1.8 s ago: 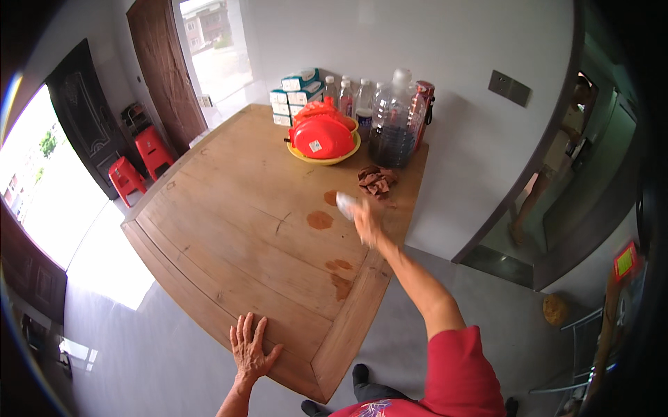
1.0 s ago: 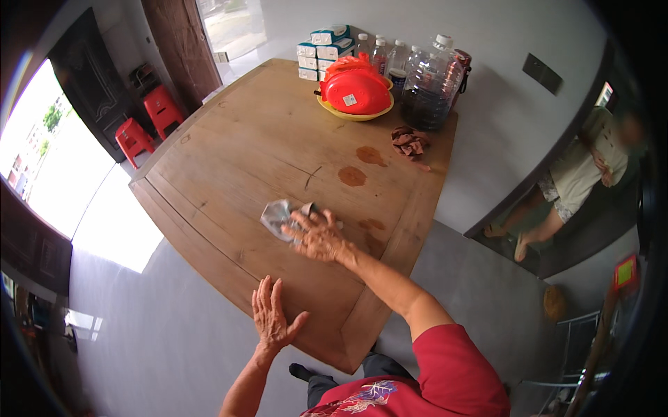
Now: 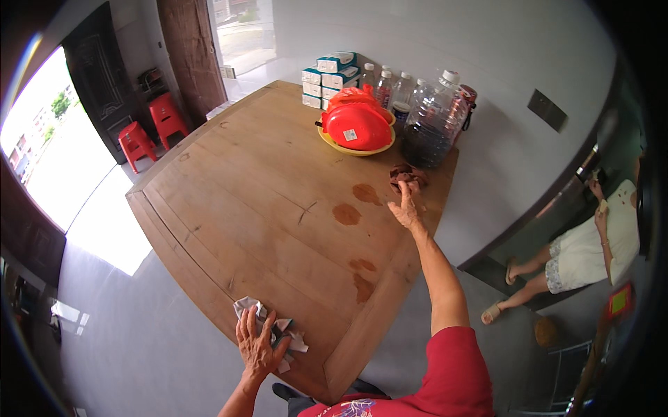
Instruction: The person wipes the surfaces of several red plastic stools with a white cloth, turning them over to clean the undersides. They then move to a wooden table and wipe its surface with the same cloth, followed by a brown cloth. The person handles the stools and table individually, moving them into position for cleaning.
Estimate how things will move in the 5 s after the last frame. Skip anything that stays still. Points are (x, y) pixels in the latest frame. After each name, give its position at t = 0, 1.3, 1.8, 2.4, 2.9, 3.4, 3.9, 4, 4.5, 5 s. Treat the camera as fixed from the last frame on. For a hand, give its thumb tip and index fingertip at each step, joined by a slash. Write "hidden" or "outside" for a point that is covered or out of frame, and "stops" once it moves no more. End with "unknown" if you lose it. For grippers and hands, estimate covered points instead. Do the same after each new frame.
white and grey cloth: (267, 327) (279, 336) (212, 377) (209, 407) (185, 381) (161, 357) (131, 298) (133, 289) (138, 237) (166, 203)
brown cloth: (407, 178) (318, 304) (292, 358) (222, 298) (169, 239) (149, 207) (148, 191) (164, 192) (245, 240) (225, 233)
left hand: (288, 341)/(273, 316) (282, 342)/(283, 330) (199, 363)/(202, 366) (196, 400)/(199, 397) (175, 373)/(177, 370) (162, 354)/(164, 356) (129, 286)/(130, 294) (131, 275)/(135, 281) (139, 230)/(143, 227) (173, 203)/(171, 194)
right hand: (389, 204)/(399, 179) (312, 323)/(315, 303) (300, 372)/(286, 361) (234, 314)/(220, 308) (176, 257)/(171, 254) (152, 224)/(149, 218) (151, 204)/(154, 195) (165, 204)/(170, 198) (252, 225)/(259, 226) (223, 247)/(231, 231)

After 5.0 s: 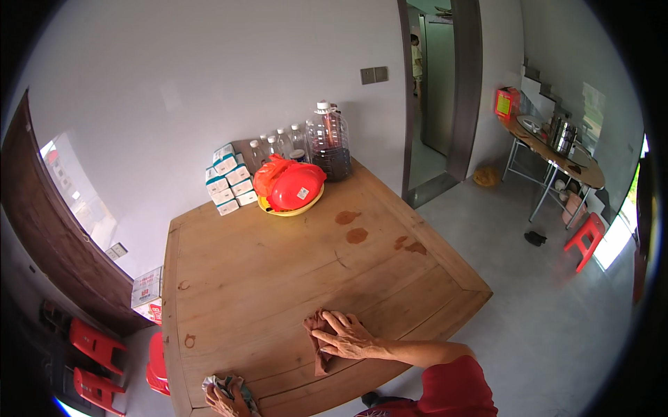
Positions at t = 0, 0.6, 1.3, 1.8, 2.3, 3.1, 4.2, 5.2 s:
white and grey cloth: (231, 393) (230, 392) (229, 396) (239, 391) (247, 388) (317, 319) hidden (306, 318)
brown cloth: (320, 336) (254, 335) (310, 291) (469, 298) (374, 383) (380, 310) (190, 307) outside
left hand: (235, 386)/(222, 382) (242, 386)/(213, 380) (224, 388)/(203, 385) (253, 391)/(230, 374) (256, 384)/(243, 370) (342, 320)/(322, 296) (208, 381)/(187, 374) (188, 394)/(190, 387)
right hand: (325, 350)/(317, 333) (255, 357)/(245, 330) (311, 303)/(310, 287) (463, 299)/(474, 285) (375, 378)/(363, 375) (373, 331)/(378, 307) (193, 322)/(187, 308) outside

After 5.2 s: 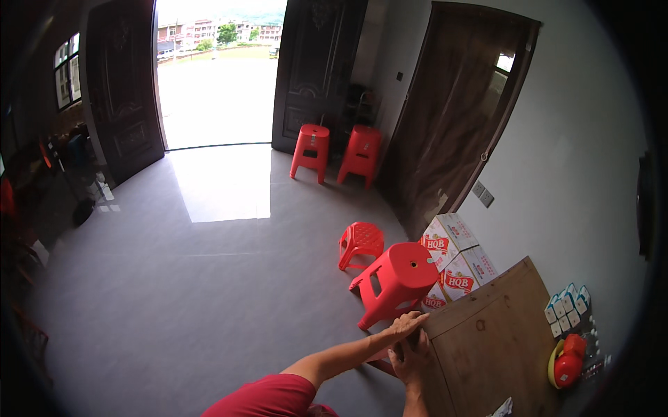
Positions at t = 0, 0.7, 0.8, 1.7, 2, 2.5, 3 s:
brown cloth: (409, 342) outside outside outside hidden hidden hidden
left hand: (426, 320)/(421, 314) (440, 412)/(451, 395) outside/(454, 407) outside outside unknown
right hand: (393, 353)/(402, 335) outside outside outside unknown

